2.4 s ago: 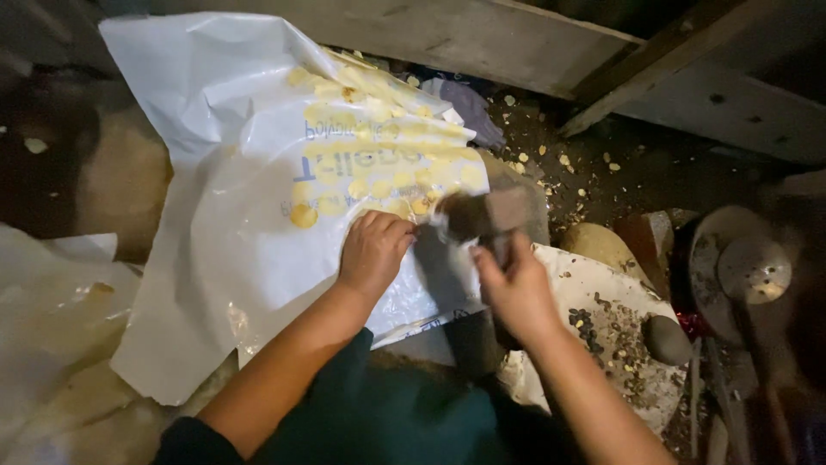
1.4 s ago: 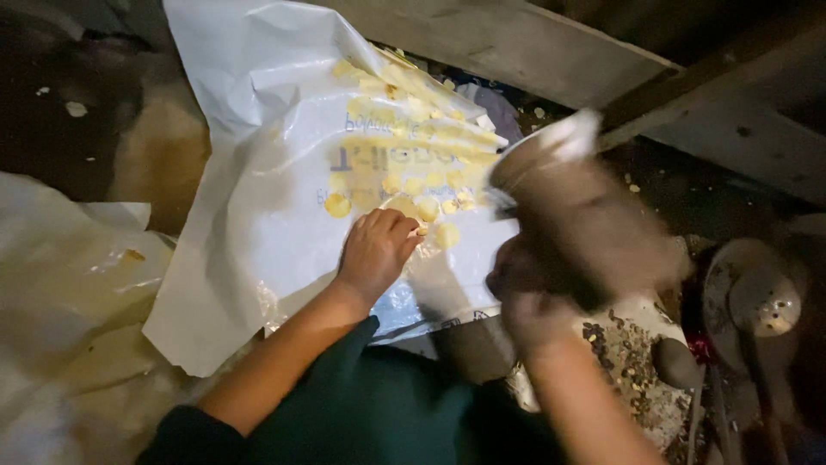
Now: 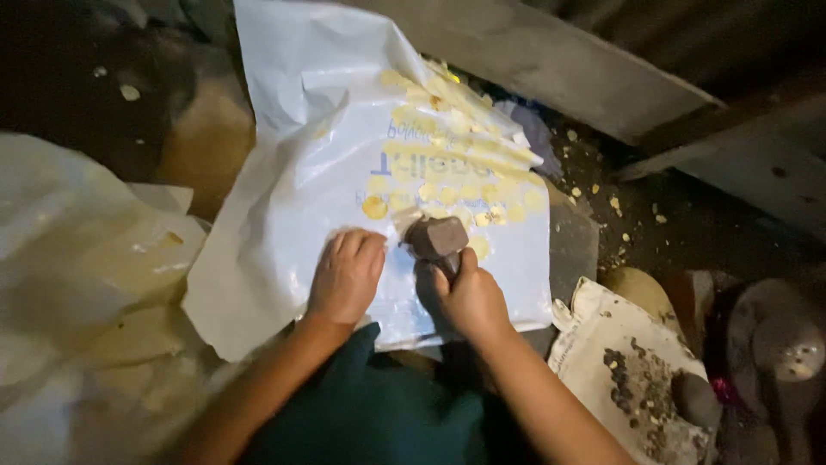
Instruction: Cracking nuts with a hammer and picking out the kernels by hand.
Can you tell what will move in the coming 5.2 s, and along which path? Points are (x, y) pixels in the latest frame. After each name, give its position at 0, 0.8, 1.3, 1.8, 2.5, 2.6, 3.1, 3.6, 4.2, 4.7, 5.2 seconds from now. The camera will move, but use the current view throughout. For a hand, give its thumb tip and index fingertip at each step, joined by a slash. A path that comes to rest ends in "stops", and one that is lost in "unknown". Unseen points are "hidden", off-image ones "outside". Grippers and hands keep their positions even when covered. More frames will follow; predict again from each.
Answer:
short-handled hammer: (439, 244) (425, 209) (437, 177) (536, 154) (427, 220) (485, 181) (383, 226) (390, 154) (409, 162) (365, 228) (374, 245)
left hand: (382, 242)/(381, 230) (376, 224)/(370, 212) (364, 239)/(363, 228) (389, 248)/(382, 240) (352, 230)/(356, 210) (359, 231)/(355, 199) (340, 253)/(334, 232) (344, 229)/(334, 210) (345, 235)/(339, 215) (317, 274)/(322, 260) (323, 248)/(324, 229)
right hand: (432, 268)/(459, 256) (417, 235)/(439, 253) (426, 220)/(453, 215) (507, 210)/(511, 230) (420, 255)/(439, 258) (441, 251)/(455, 256) (383, 256)/(409, 248) (373, 206)/(387, 195) (385, 222)/(399, 231) (366, 260)/(391, 255) (387, 284)/(409, 272)

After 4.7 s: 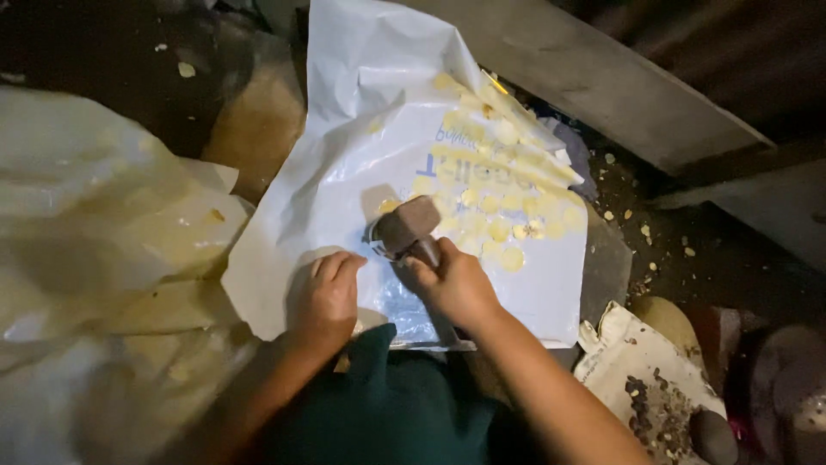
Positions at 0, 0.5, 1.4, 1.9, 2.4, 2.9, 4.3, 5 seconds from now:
short-handled hammer: (412, 232) (419, 250) (518, 315) (518, 315) (518, 315) (518, 315) (518, 315) (507, 302)
left hand: (358, 272)/(366, 258) (367, 247)/(371, 228) (476, 252)/(482, 218) (680, 424)/(683, 410) (660, 418)/(673, 421) (660, 455)/(657, 452) (670, 431)/(659, 425) (550, 170)/(560, 167)
right hand: (410, 264)/(433, 262) (426, 290)/(448, 281) (634, 372)/(607, 360) outside/(662, 452) outside/(683, 461) outside/(659, 457) (648, 446)/(652, 433) (498, 328)/(513, 315)

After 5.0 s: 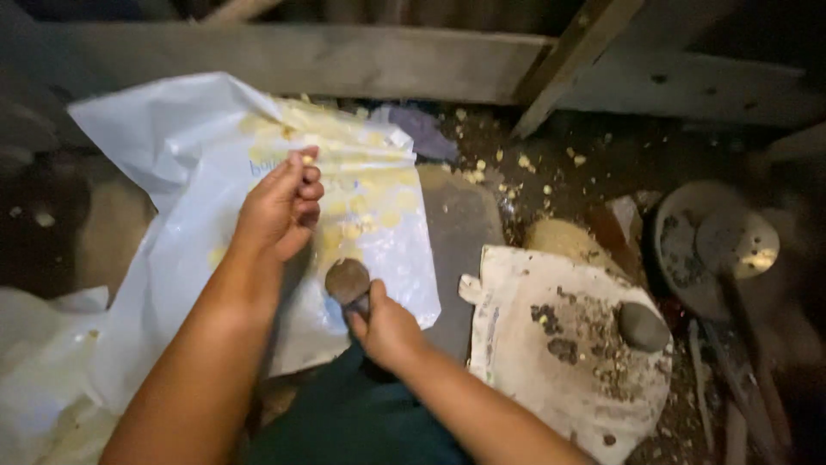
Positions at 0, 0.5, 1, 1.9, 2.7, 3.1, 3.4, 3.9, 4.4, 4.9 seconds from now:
short-handled hammer: (351, 289) (479, 192) (426, 205) (406, 234) (412, 255) stops
round grey stone: (643, 327) (643, 327) (643, 327) (643, 327) (643, 327) (643, 327) (645, 323) (608, 344) (616, 335) (616, 324)
left hand: (313, 162)/(326, 154) (402, 227)/(407, 221) (332, 221)/(342, 210) (339, 222)/(341, 191) (548, 338)/(567, 301) (579, 361)/(583, 352) (600, 348)/(596, 337) (580, 336)/(582, 328) (583, 343)/(587, 320) (570, 333)/(574, 317)
right hand: (354, 316)/(372, 297) (463, 222)/(481, 220) (422, 233)/(447, 227) (402, 262)/(428, 254) (590, 325)/(572, 300) (641, 368)/(658, 349) (647, 345)/(661, 318) (622, 363)/(628, 332) (619, 353)/(626, 322) (619, 338)/(629, 318)

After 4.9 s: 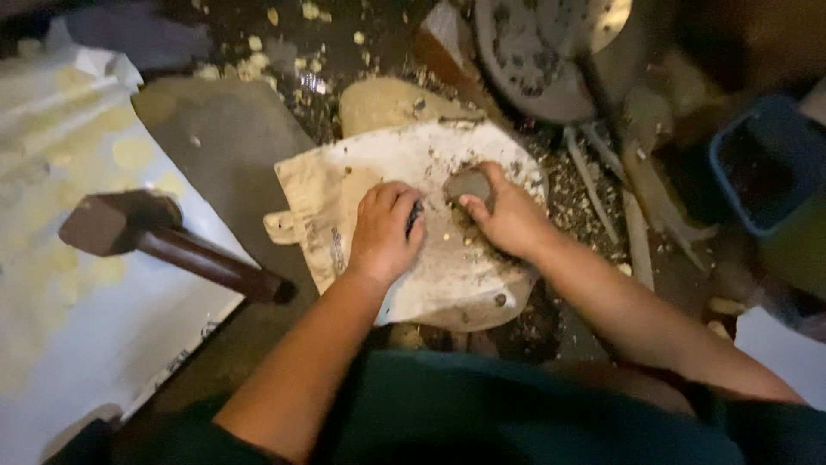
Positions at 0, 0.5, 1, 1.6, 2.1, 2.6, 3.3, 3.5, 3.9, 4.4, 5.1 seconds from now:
round grey stone: (467, 187) (470, 206) (469, 197) (445, 231) (462, 190) (460, 184) (457, 191) (447, 202) (441, 194) (456, 190) (448, 197)
left hand: (423, 221)/(421, 202) (441, 214)/(436, 202) (418, 216)/(421, 200) (429, 205)/(431, 198) (421, 222)/(412, 191) (423, 212)/(420, 202) (416, 210)/(419, 192) (419, 210)/(415, 198) (422, 217)/(415, 187) (410, 208)/(413, 196) (416, 213)/(420, 191)
right hand: (462, 208)/(471, 177) (471, 230)/(467, 187) (463, 222)/(476, 190) (455, 256)/(445, 222) (458, 217)/(459, 178) (457, 211)/(467, 178) (456, 213)/(464, 177) (452, 229)/(451, 189) (450, 221)/(444, 183) (460, 213)/(460, 175) (452, 214)/(456, 176)

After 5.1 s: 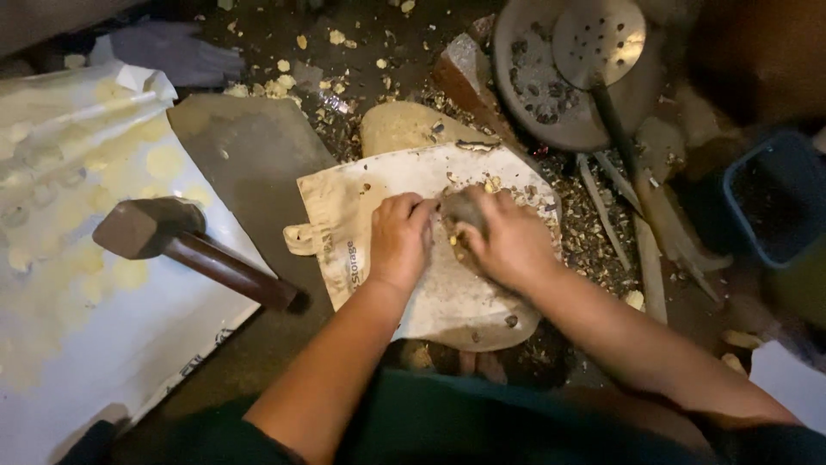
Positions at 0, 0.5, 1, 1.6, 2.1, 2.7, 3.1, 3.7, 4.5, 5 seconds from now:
round grey stone: (462, 211) (464, 210) (462, 197) (449, 180) (451, 178) (441, 208) (433, 194) (482, 209) (521, 245) (521, 245)
left hand: (429, 224)/(434, 203) (438, 213)/(433, 204) (427, 213)/(428, 196) (414, 215)/(418, 198) (424, 208)/(420, 198) (417, 202)/(415, 193) (411, 201)/(412, 188) (409, 209)/(416, 198) outside outside
right hand: (466, 227)/(471, 191) (467, 228)/(471, 190) (458, 215)/(468, 182) (451, 206)/(449, 169) (451, 204)/(454, 167) (451, 224)/(452, 191) (439, 214)/(439, 180) (482, 232)/(493, 193) (432, 335)/(422, 324) (375, 377)/(365, 381)

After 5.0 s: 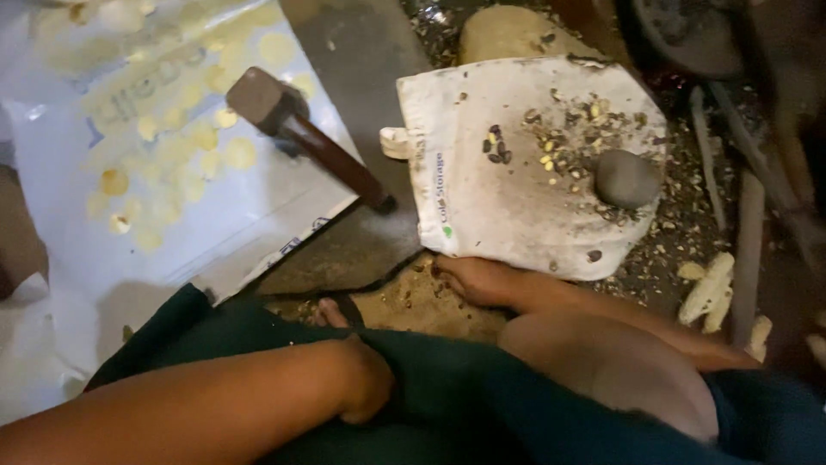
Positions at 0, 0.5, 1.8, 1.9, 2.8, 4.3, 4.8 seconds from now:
long-handled metal skimmer: (759, 39) (759, 39) (759, 39) (759, 39) (759, 39) (809, 43) (765, 44)
handful of yellow kernels: (549, 158) (549, 158) (549, 158) (549, 158) (535, 178) (547, 181) (514, 99)
left hand: (359, 416)/(382, 393) (341, 380)/(360, 360) (479, 248)/(462, 244) (524, 190)/(504, 195) (542, 149)/(545, 155) (558, 144)/(567, 170) (524, 78)/(545, 35)
right hand: (446, 301)/(436, 304) (424, 314)/(410, 315) (729, 38)/(709, 64) (640, 93)/(636, 98) (662, 123)/(670, 110) (800, 139)/(821, 98) (665, 152)/(661, 137)

